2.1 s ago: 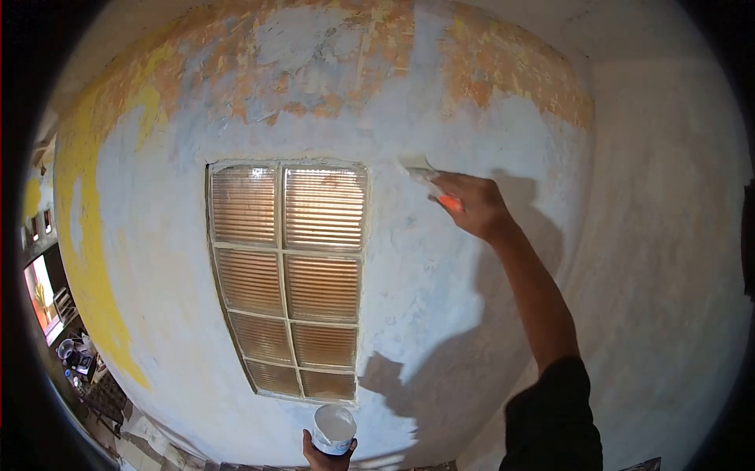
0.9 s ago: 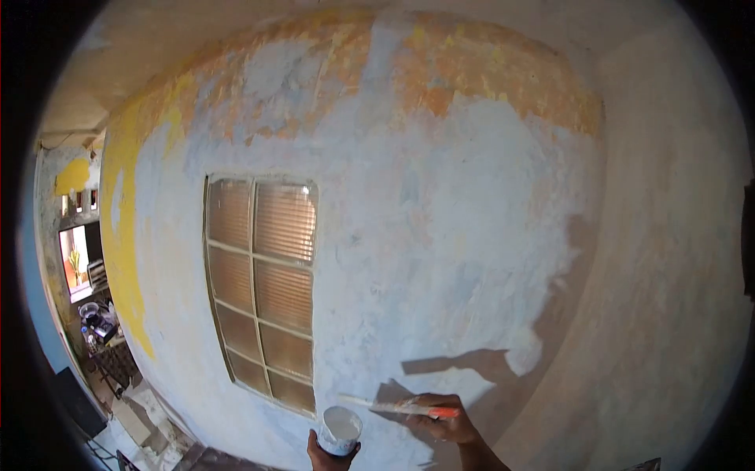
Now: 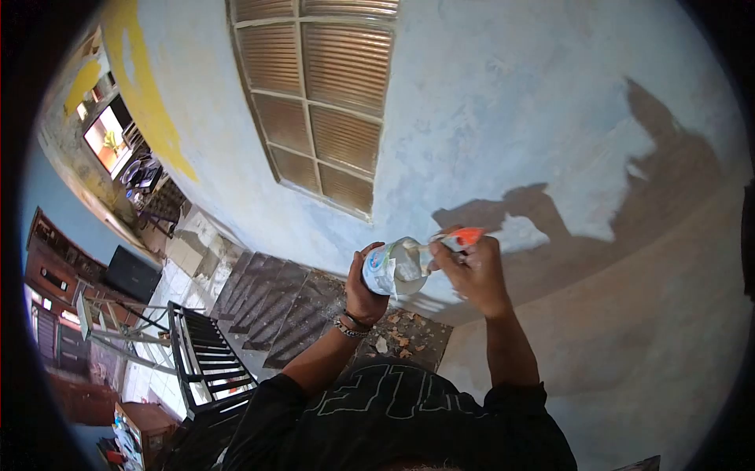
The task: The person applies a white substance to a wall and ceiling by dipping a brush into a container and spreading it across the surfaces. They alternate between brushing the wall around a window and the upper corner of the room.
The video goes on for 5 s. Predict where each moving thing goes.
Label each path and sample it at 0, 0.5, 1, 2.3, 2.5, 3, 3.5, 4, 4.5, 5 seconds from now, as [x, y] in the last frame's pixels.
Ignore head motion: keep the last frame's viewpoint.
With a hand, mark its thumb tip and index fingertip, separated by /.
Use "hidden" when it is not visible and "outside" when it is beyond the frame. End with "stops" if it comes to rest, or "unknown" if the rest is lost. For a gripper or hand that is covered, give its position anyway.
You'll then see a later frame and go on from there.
paintbrush with orange-tipped handle: [434, 250] [462, 265] [485, 286] [520, 262] [505, 268] [520, 278] [517, 272] [490, 280] [721, 232] hidden
small white paint container: [393, 268] [408, 255] [416, 254] [425, 246] [423, 243] [423, 240] [420, 245] [418, 247] [449, 259] [431, 243]
left hand: [355, 253]/[380, 244] [373, 246]/[404, 238] [381, 243]/[415, 236] [394, 234]/[428, 232] [395, 232]/[426, 230] [398, 232]/[428, 228] [402, 237]/[431, 233] [437, 279]/[420, 238] [447, 271]/[451, 245] [441, 270]/[434, 238]
right hand: [435, 246]/[436, 249] [464, 280]/[462, 265] [500, 302]/[503, 282] [539, 300]/[542, 280] [531, 296]/[532, 273] [549, 309]/[552, 289] [545, 302]/[545, 282] [523, 314]/[514, 291] [711, 281]/[721, 256] unknown

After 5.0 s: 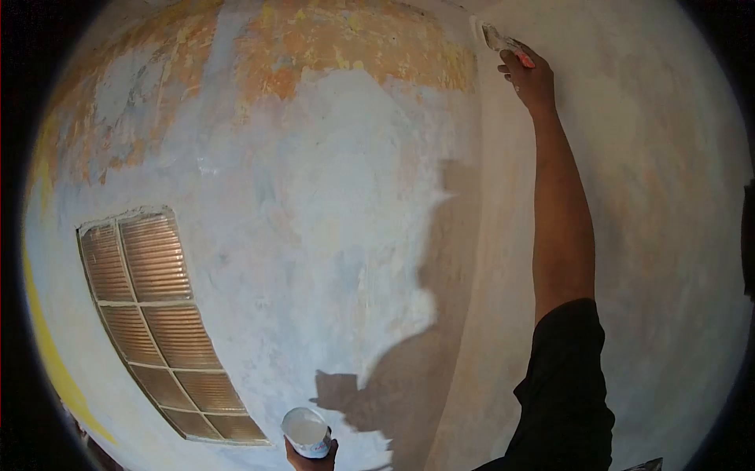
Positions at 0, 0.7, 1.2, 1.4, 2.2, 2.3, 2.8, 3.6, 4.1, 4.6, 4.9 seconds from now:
paintbrush with orange-tipped handle: [500, 42] [474, 25] [485, 123] [475, 38] [463, 27] [462, 47] [477, 47] [460, 123] [479, 127] [472, 101] [456, 30]
small white paint container: [307, 432] [308, 416] [307, 420] [304, 421] [299, 423] [296, 425] [296, 427] hidden hidden hidden hidden
left hand: [328, 444]/[307, 427] [312, 418]/[302, 412] [325, 427]/[311, 416] [319, 423]/[305, 412] [317, 424]/[305, 413] [317, 425]/[305, 414] [302, 428]/[300, 418] unknown
right hand: [503, 52]/[506, 44] [478, 39]/[484, 33] [485, 132]/[491, 120] [477, 49]/[486, 43] [461, 37]/[468, 31] [464, 60]/[469, 51] [476, 61]/[484, 51] [470, 131]/[475, 115] [484, 134]/[489, 120] [474, 115]/[478, 101] [456, 40]/[461, 31]

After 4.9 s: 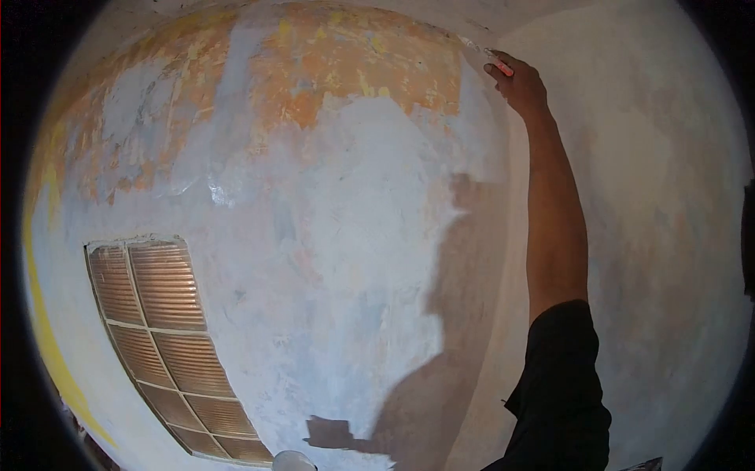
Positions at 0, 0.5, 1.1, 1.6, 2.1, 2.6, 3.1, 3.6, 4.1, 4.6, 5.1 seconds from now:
paintbrush with orange-tipped handle: [486, 55] [476, 79] [475, 175] [423, 439] outside outside outside outside outside outside outside
small white paint container: hidden hidden [311, 468] outside outside outside outside outside outside outside outside
right hand: [486, 66]/[491, 56] [487, 79]/[489, 69] [478, 186]/[483, 161] [462, 447]/[451, 432] outside outside outside outside outside outside/[439, 469] [422, 456]/[418, 459]

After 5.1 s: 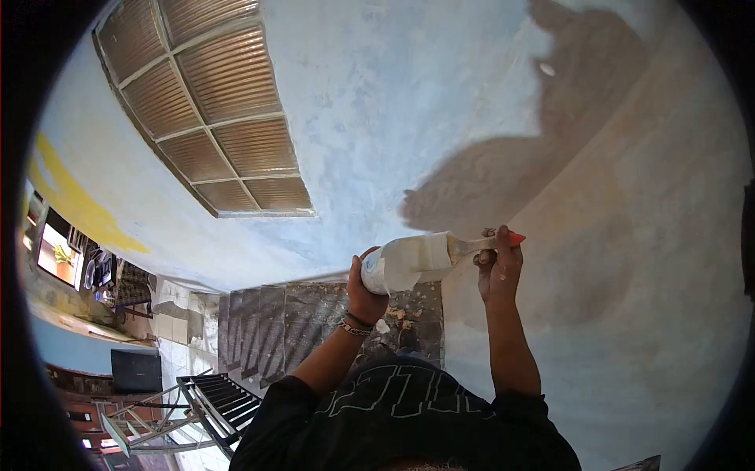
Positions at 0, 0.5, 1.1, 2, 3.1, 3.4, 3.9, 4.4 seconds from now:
paintbrush with orange-tipped handle: [454, 250] [500, 229] hidden hidden hidden hidden hidden hidden
small white paint container: [388, 267] [386, 253] [383, 225] [363, 204] [349, 201] [346, 207] [354, 209] [343, 218]
left hand: [353, 257]/[381, 248] [350, 246]/[382, 237] [402, 250]/[364, 214] [342, 202]/[351, 197] [337, 203]/[342, 196] [336, 206]/[339, 197] [325, 216]/[339, 206] [310, 229]/[328, 213]
right hand: [505, 229]/[496, 232] [535, 218]/[530, 214] unknown

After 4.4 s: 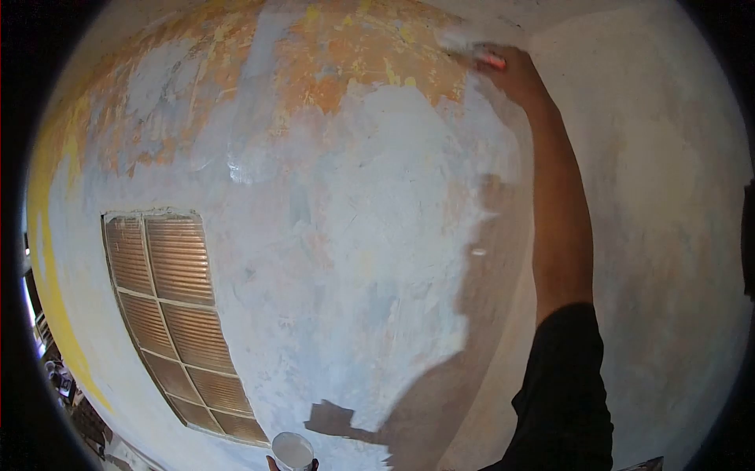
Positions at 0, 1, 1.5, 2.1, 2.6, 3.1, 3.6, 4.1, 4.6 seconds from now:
paintbrush with orange-tipped handle: [472, 51] [474, 18] [480, 24] [478, 151] [500, 56] [483, 113] [459, 205] [427, 353] outside
small white paint container: [293, 452] [289, 451] [290, 448] [300, 453] [285, 464] [284, 468] outside outside outside
left hand: [265, 457]/[280, 447] [263, 455]/[275, 448] [276, 445]/[279, 450] [293, 456]/[285, 445] [278, 468]/[267, 456] outside/[270, 459] outside/[282, 469] outside/[272, 470] outside
right hand: [473, 65]/[477, 51] [477, 27]/[483, 20] [478, 33]/[482, 22] [490, 166]/[490, 147] [495, 61]/[501, 53] [486, 127]/[486, 111] [463, 216]/[465, 198] [431, 376]/[433, 357] outside

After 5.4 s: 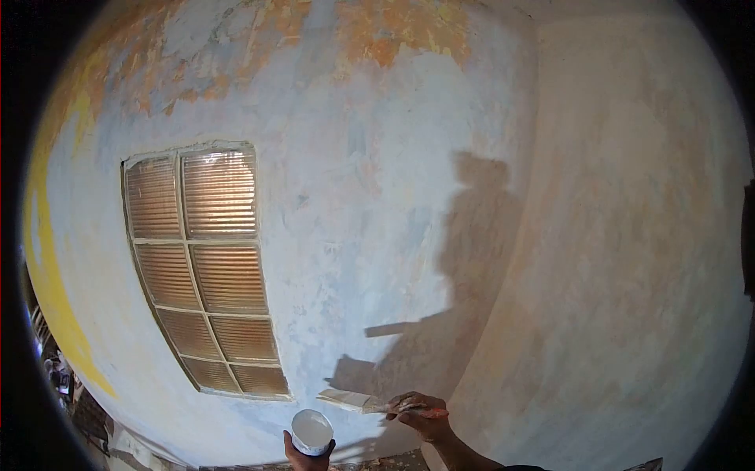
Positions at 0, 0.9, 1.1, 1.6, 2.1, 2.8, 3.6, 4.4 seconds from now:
paintbrush with orange-tipped handle: [377, 405] [372, 402] [369, 406] [366, 404] [379, 401] [375, 398] [373, 400] [510, 55]
small white paint container: [311, 432] [333, 423] [335, 423] [336, 424] [329, 418] [329, 414] [326, 405] [359, 371]
left hand: [308, 438]/[296, 422] [305, 419]/[325, 409] [305, 419]/[325, 409] [306, 417]/[328, 408] [302, 417]/[324, 406] [301, 413]/[324, 401] [300, 405]/[323, 393] [381, 385]/[353, 364]
right hand: [400, 415]/[396, 407] [394, 411]/[389, 406] [389, 413]/[381, 407] [383, 407]/[376, 400] [401, 396]/[399, 394] [410, 389]/[393, 393] [399, 413]/[388, 399] [516, 66]/[515, 59]

